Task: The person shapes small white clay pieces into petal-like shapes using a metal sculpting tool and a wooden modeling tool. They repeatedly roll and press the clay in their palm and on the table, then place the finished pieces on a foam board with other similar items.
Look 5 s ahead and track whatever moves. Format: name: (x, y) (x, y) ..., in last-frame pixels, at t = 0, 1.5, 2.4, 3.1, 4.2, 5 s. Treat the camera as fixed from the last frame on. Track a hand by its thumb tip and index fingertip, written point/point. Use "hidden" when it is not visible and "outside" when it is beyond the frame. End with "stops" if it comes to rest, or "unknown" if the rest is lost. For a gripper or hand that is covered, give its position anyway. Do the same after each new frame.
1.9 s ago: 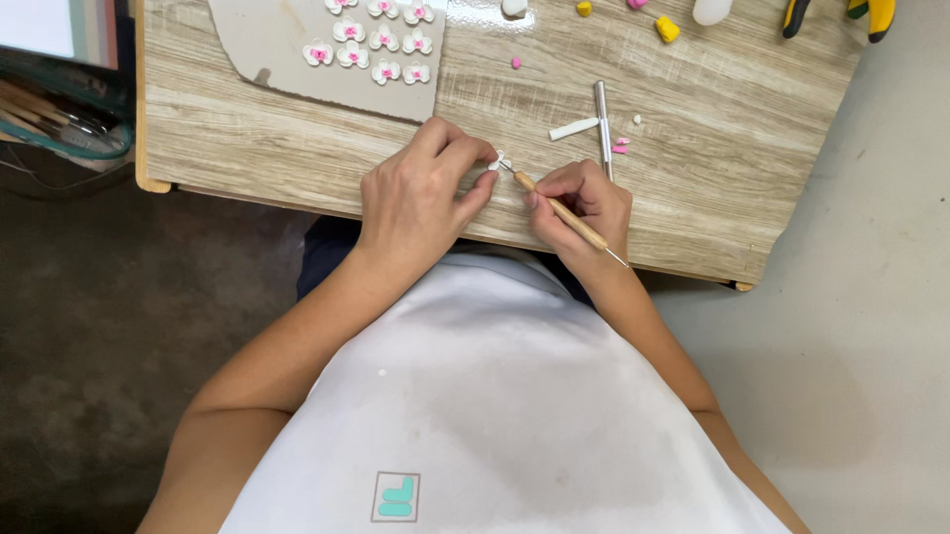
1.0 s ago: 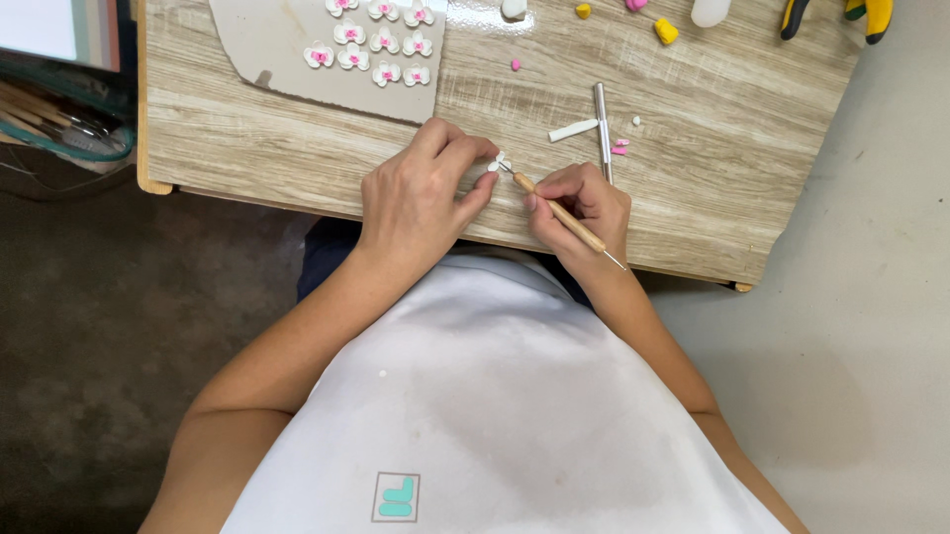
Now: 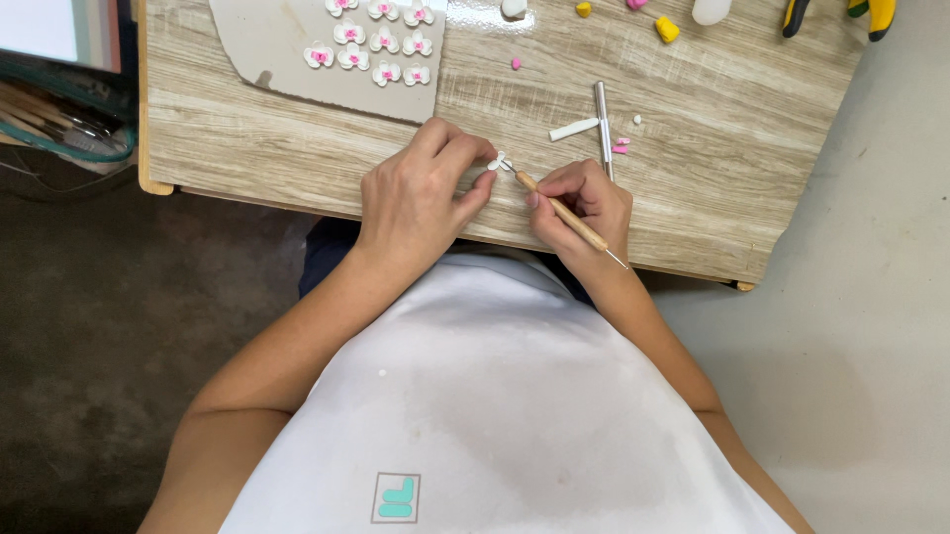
wooden-handled modeling tool: (566, 214) (562, 189) (535, 144) stops
silver metal craft knife: (604, 136) (604, 136) (604, 136) (668, 146) (593, 219) (588, 218)
left hand: (488, 176)/(484, 160) (477, 163)/(487, 152) (484, 166)/(487, 154) (487, 164)/(487, 154) (488, 156)/(485, 153) (488, 156)/(486, 153)
right hand: (532, 189)/(545, 190) (559, 222)/(563, 212) (597, 186)/(622, 184) (643, 162)/(649, 165) (567, 183)/(579, 197) (566, 183)/(574, 198)

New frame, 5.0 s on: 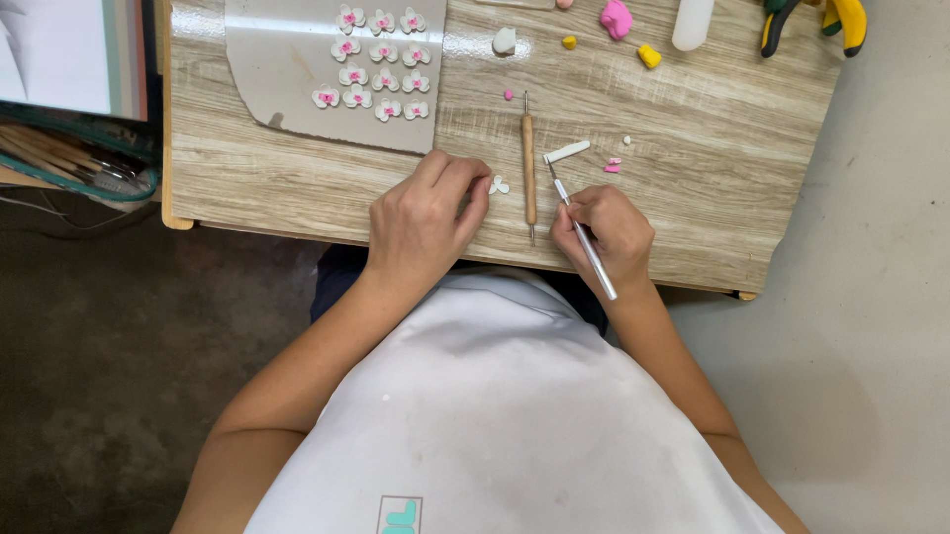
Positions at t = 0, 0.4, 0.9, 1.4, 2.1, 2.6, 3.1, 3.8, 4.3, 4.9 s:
silver metal craft knife: (583, 236) (579, 237) (575, 236) (572, 243) (586, 231) (574, 236) (603, 227) (588, 244) stops
small white clay piece: hidden hidden hidden hidden hidden (549, 158) (552, 161) (559, 176) stops
right hand: (562, 203)/(570, 217) (558, 203)/(567, 217) (555, 205)/(565, 221) (552, 216)/(560, 229) (563, 203)/(573, 213) (555, 205)/(564, 217) (575, 204)/(591, 209) (563, 215)/(575, 226) stops

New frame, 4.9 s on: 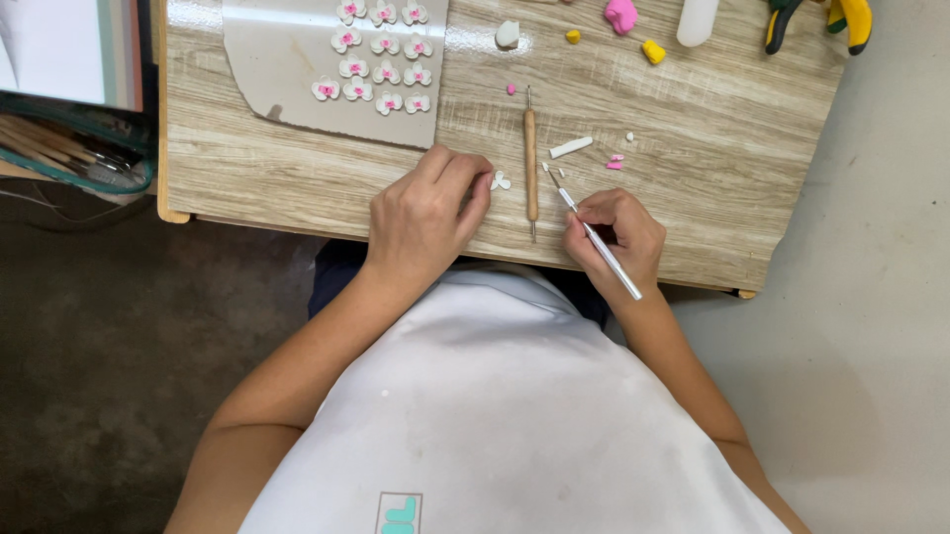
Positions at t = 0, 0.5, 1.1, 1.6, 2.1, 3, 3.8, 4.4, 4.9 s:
silver metal craft knife: (595, 237) (600, 237) (581, 294) (577, 295) (579, 294) (605, 274) (562, 262) stops
small white clay piece: (545, 166) (548, 166) (492, 242) (491, 238) (492, 240) (495, 230) (502, 241) stops
left hand: (485, 178)/(485, 175) (487, 176)/(484, 175) (464, 79)/(516, 81) (443, 75)/(518, 88) (455, 71)/(530, 82) (453, 53)/(535, 62) (469, 65)/(563, 87) (480, 70)/(571, 96) (473, 70)/(562, 98)
right hand: (568, 210)/(583, 219) (573, 209)/(587, 217) (543, 286)/(564, 282) (540, 281)/(556, 281) (532, 298)/(555, 283) (597, 296)/(609, 274) (536, 254)/(521, 246) (527, 252)/(514, 254) (528, 251)/(519, 257)

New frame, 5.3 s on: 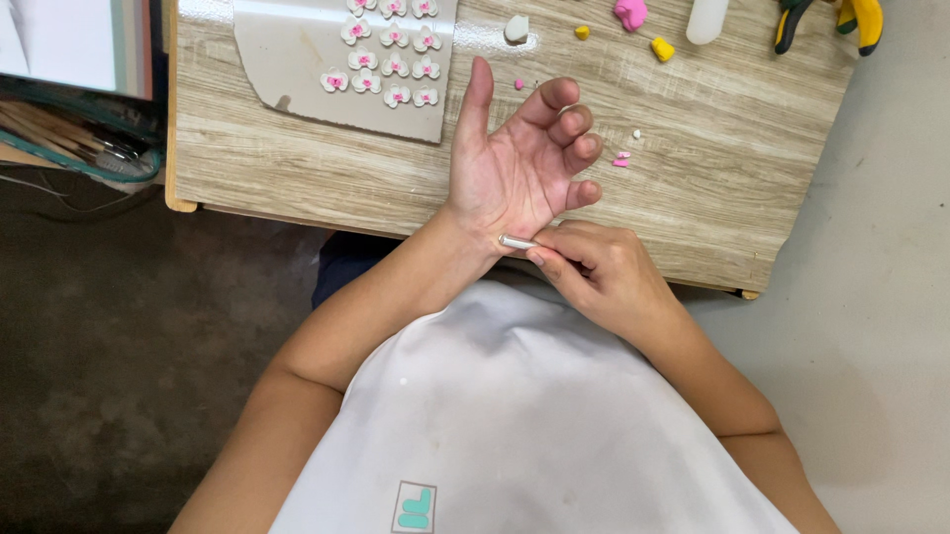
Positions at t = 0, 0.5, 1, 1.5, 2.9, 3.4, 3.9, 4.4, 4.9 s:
left hand: (477, 64)/(568, 94) (483, 67)/(572, 106) (479, 67)/(568, 106) (474, 65)/(565, 102) (472, 65)/(579, 125) (461, 62)/(564, 117) (449, 61)/(549, 107) (450, 61)/(536, 96) (456, 59)/(537, 97)
right hand: (532, 252)/(515, 250) (534, 255)/(511, 241) (539, 251)/(526, 241) (540, 244)/(525, 232) (531, 241)/(530, 244) (533, 238)/(527, 235) (532, 243)/(518, 234) (535, 249)/(516, 236) (536, 252)/(520, 241)

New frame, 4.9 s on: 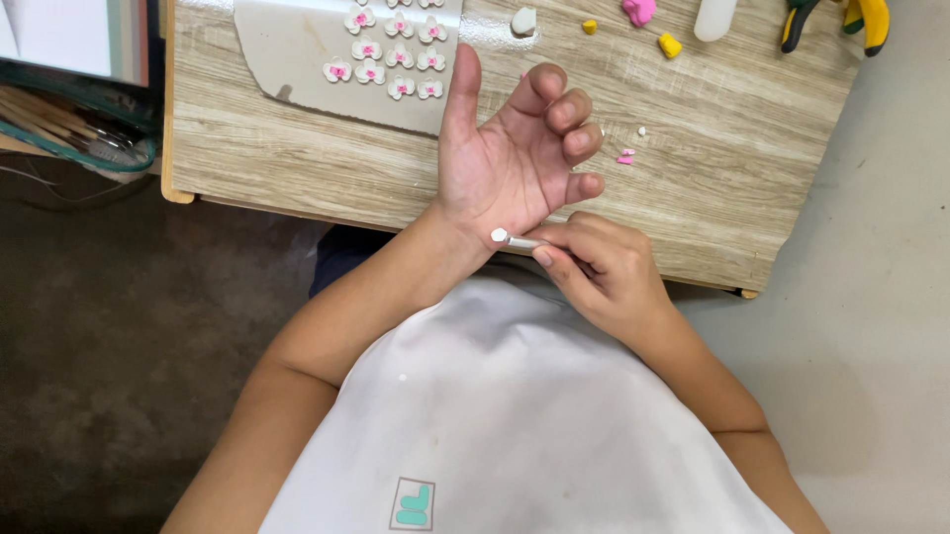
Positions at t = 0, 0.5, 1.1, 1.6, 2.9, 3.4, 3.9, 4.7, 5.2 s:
silver metal craft knife: (568, 254) (566, 252) (598, 241) (586, 251) (601, 212) (608, 187) (630, 186) (600, 229) (613, 262)
small white clay piece: (499, 234) (503, 234) (508, 239) (518, 238) (545, 207) hidden hidden hidden hidden
small white clay piece: (572, 163) (572, 163) (572, 163) (572, 163) (572, 163) (572, 163) (578, 171) (521, 220) (516, 228)
left hand: (465, 50)/(547, 90) (475, 54)/(560, 100) (452, 60)/(544, 101) (404, 153)/(537, 164) (549, 210)/(545, 192) (508, 156)/(503, 154) (498, 145)/(516, 135) (514, 72)/(595, 49) (517, 76)/(606, 59)
right hand: (541, 248)/(525, 237) (537, 244)/(527, 232) (553, 255)/(556, 244) (528, 246)/(526, 238) (552, 204)/(559, 197) (575, 175)/(584, 166) (580, 175)/(589, 174) (553, 230)/(553, 200) (608, 248)/(583, 255)

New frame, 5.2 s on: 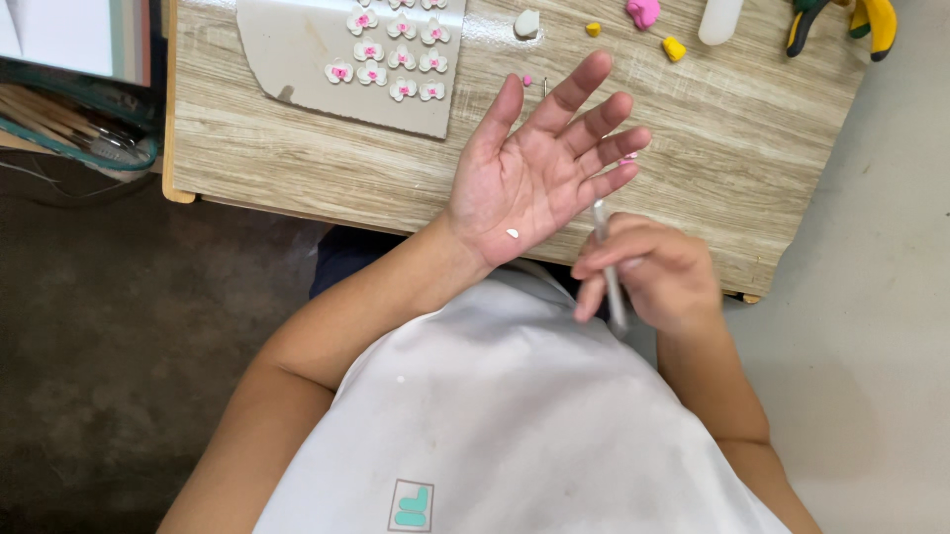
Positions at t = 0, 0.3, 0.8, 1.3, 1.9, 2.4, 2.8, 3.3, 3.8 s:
silver metal craft knife: (610, 267) (661, 248) (640, 260) (629, 245) (624, 238) (622, 243) (617, 246) (657, 243) (628, 255)
left hand: (515, 81)/(605, 64) (527, 84)/(622, 79) (550, 97)/(654, 113) (552, 95)/(659, 114) (544, 87)/(650, 101) (542, 81)/(647, 94) (534, 78)/(639, 90) stops
right hand: (606, 253)/(580, 260) (628, 255)/(595, 239) (577, 259)/(555, 254) (567, 249)/(538, 248) (560, 242)/(537, 248) (557, 245)/(537, 249) (548, 247)/(535, 239) (587, 236)/(575, 232) (558, 247)/(555, 239)

